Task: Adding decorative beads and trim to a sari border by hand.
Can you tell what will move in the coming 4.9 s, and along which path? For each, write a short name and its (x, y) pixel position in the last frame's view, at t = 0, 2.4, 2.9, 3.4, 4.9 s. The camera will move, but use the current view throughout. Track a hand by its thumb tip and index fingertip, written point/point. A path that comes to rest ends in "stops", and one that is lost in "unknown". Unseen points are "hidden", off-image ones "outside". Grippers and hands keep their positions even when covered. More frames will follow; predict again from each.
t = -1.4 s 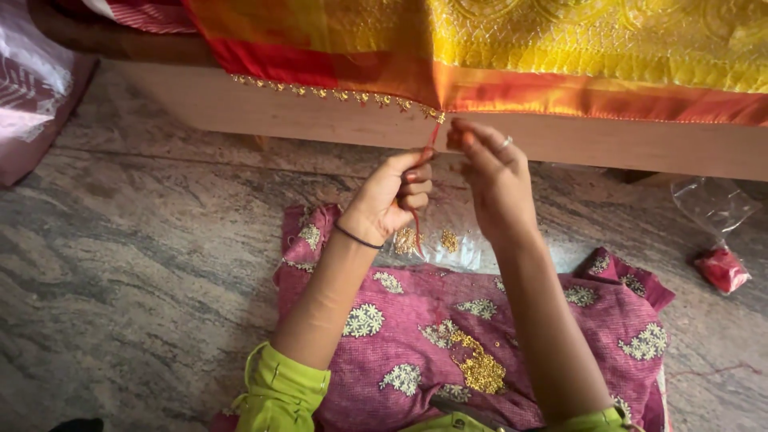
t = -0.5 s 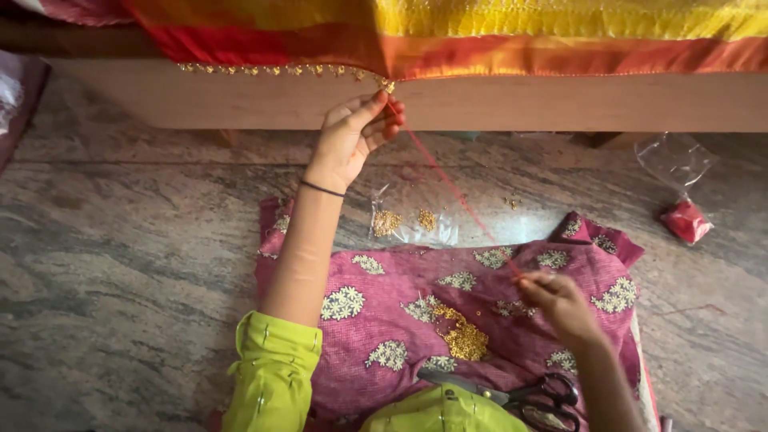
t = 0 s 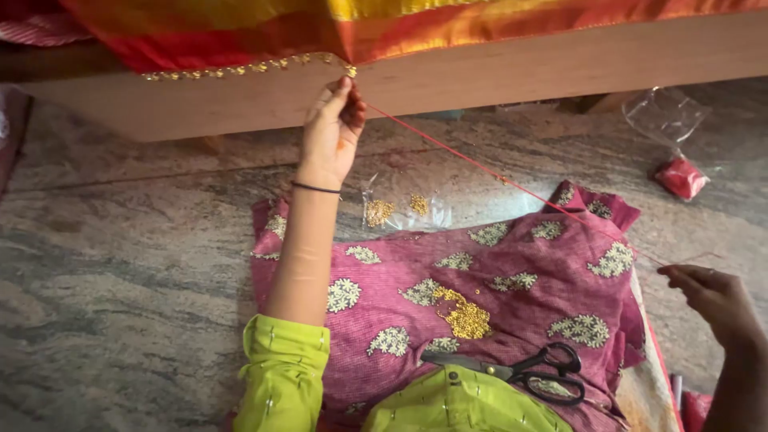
needle with red thread: (510, 182) (538, 140) (527, 144) (517, 163) (371, 104)
left hand: (342, 83)/(347, 86) (355, 94)/(356, 89) (341, 80)/(343, 80) (297, 59)/(302, 55) (349, 76)/(358, 77)

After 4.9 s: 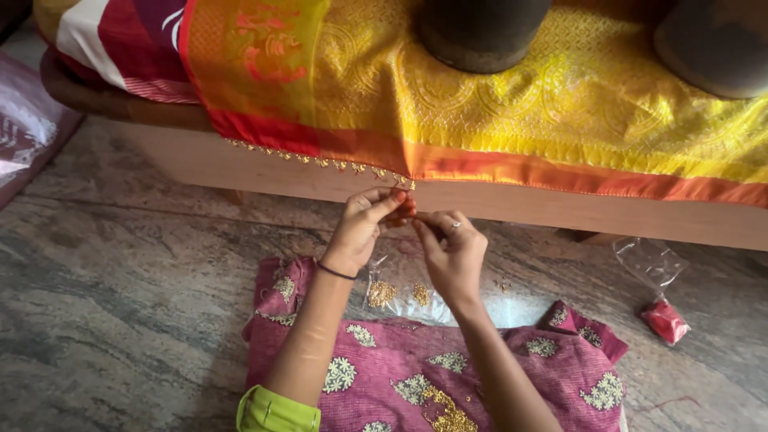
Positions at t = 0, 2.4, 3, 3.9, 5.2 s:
needle with red thread: (413, 226) (449, 254) (465, 252) (426, 301) (412, 287)
handful of small gold beads: hidden hidden (452, 404) (406, 383) (392, 351)
right hand: (418, 223)/(420, 216) (499, 328)/(497, 315) (531, 326)/(529, 313) (479, 373)/(478, 370) (423, 376)/(420, 365)

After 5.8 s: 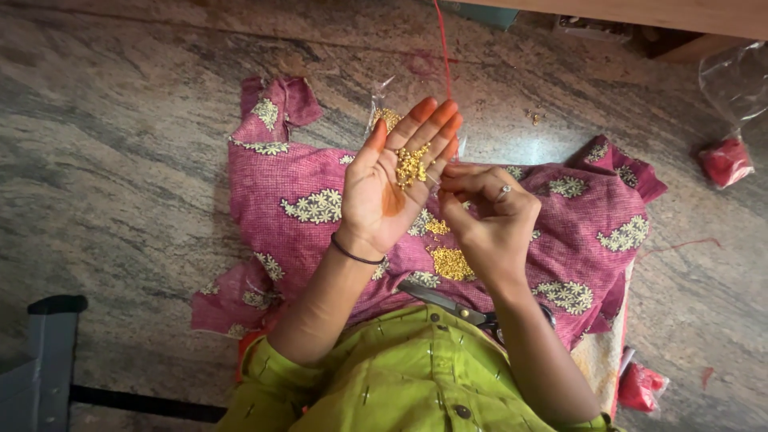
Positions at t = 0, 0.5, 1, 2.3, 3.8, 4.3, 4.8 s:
needle with red thread: (449, 82) (442, 87) (456, 88) (431, 91) (456, 96) (426, 100) (433, 99)
handful of small gold beads: (412, 166) (413, 170) (419, 171) (423, 172) (417, 175) (419, 180) (473, 262)
small gold bead cluster: hidden hidden hidden hidden (437, 168) (457, 175) (483, 182)
left hand: (377, 118)/(429, 101) (382, 123)/(432, 107) (377, 121)/(445, 109) (374, 123)/(449, 118) (376, 124)/(443, 119) (390, 135)/(442, 132) (480, 271)/(475, 264)
right hand: (447, 194)/(445, 181) (446, 198)/(443, 187) (441, 200)/(441, 190) (448, 191)/(446, 183) (452, 188)/(457, 183) (461, 185)/(466, 180) (487, 192)/(491, 186)

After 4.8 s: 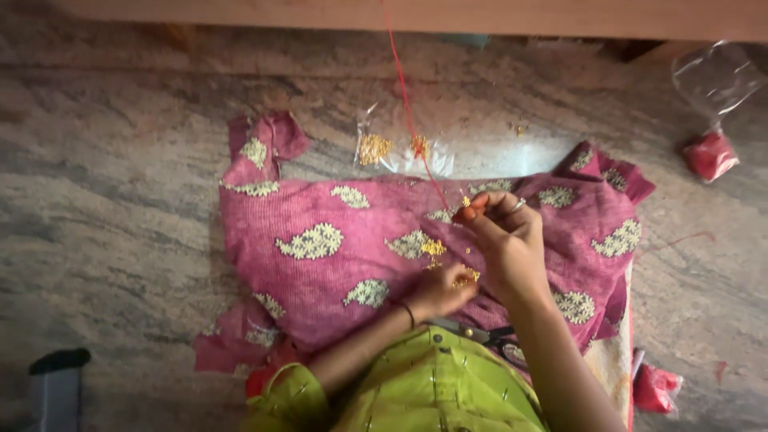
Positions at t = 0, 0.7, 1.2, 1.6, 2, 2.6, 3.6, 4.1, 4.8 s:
needle with red thread: (412, 126) (418, 37) (436, 56) (436, 55) (435, 49) (443, 60) (445, 37) (433, 46) (463, 57)
small gold bead cluster: (466, 202) (462, 21) outside outside outside outside outside outside outside
left hand: (475, 286)/(470, 279) (365, 21)/(373, 20) outside outside outside outside outside outside outside
right hand: (470, 211)/(474, 205) (463, 43)/(468, 33) outside outside outside outside outside outside outside

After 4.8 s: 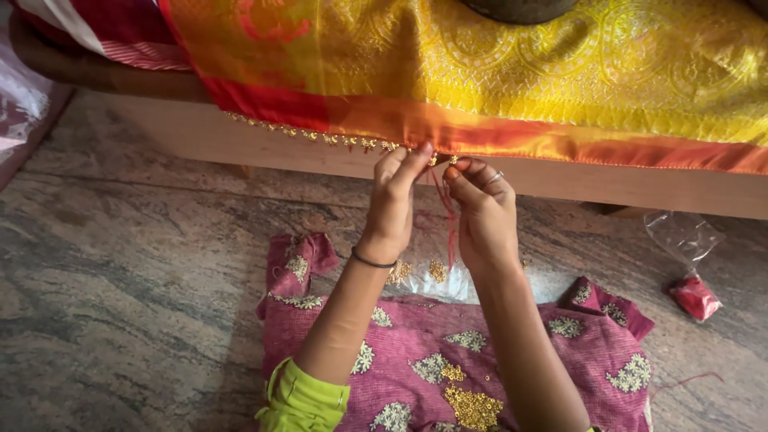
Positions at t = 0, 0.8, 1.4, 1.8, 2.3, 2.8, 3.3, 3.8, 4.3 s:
needle with red thread: (450, 216) (436, 215) (434, 212) (449, 219) (458, 171) (471, 190) (445, 207) (451, 210) (445, 207)
left hand: (427, 153)/(426, 162) (447, 156)/(446, 145) (444, 156)/(445, 140) (445, 156)/(445, 146) (432, 145)/(440, 141) (433, 143)/(435, 137) (428, 136)/(441, 129) (448, 146)/(448, 134) (447, 147)/(451, 138)
right hand: (454, 173)/(458, 165) (454, 176)/(458, 171) (451, 175)/(455, 169) (453, 173)/(457, 168) (474, 171)/(484, 156) (575, 98)/(569, 110) (462, 159)/(462, 149) (458, 169)/(457, 165) (456, 168)/(457, 164)

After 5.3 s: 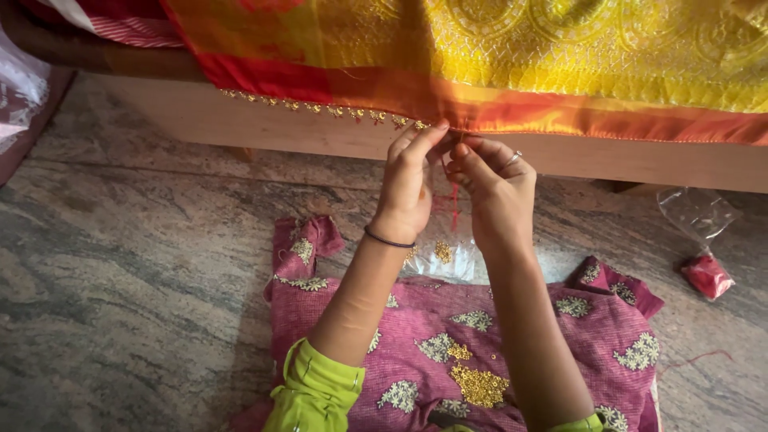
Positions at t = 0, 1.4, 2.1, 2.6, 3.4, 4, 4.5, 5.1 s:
needle with red thread: (454, 198) (451, 193) (462, 188) (460, 185) (442, 165) (458, 187) (450, 187) (447, 180)
left hand: (438, 127)/(446, 120) (413, 121)/(432, 122) (450, 136)/(452, 125) (450, 134)/(453, 126) (422, 132)/(433, 132) (444, 138)/(444, 125) (439, 137)/(439, 128) (438, 147)/(443, 144)
right hand: (465, 150)/(462, 144) (466, 151)/(462, 146) (463, 151)/(462, 145) (462, 149)/(460, 143) (462, 156)/(457, 149) (473, 151)/(475, 144) (529, 115)/(521, 115) (734, 175)/(737, 170)

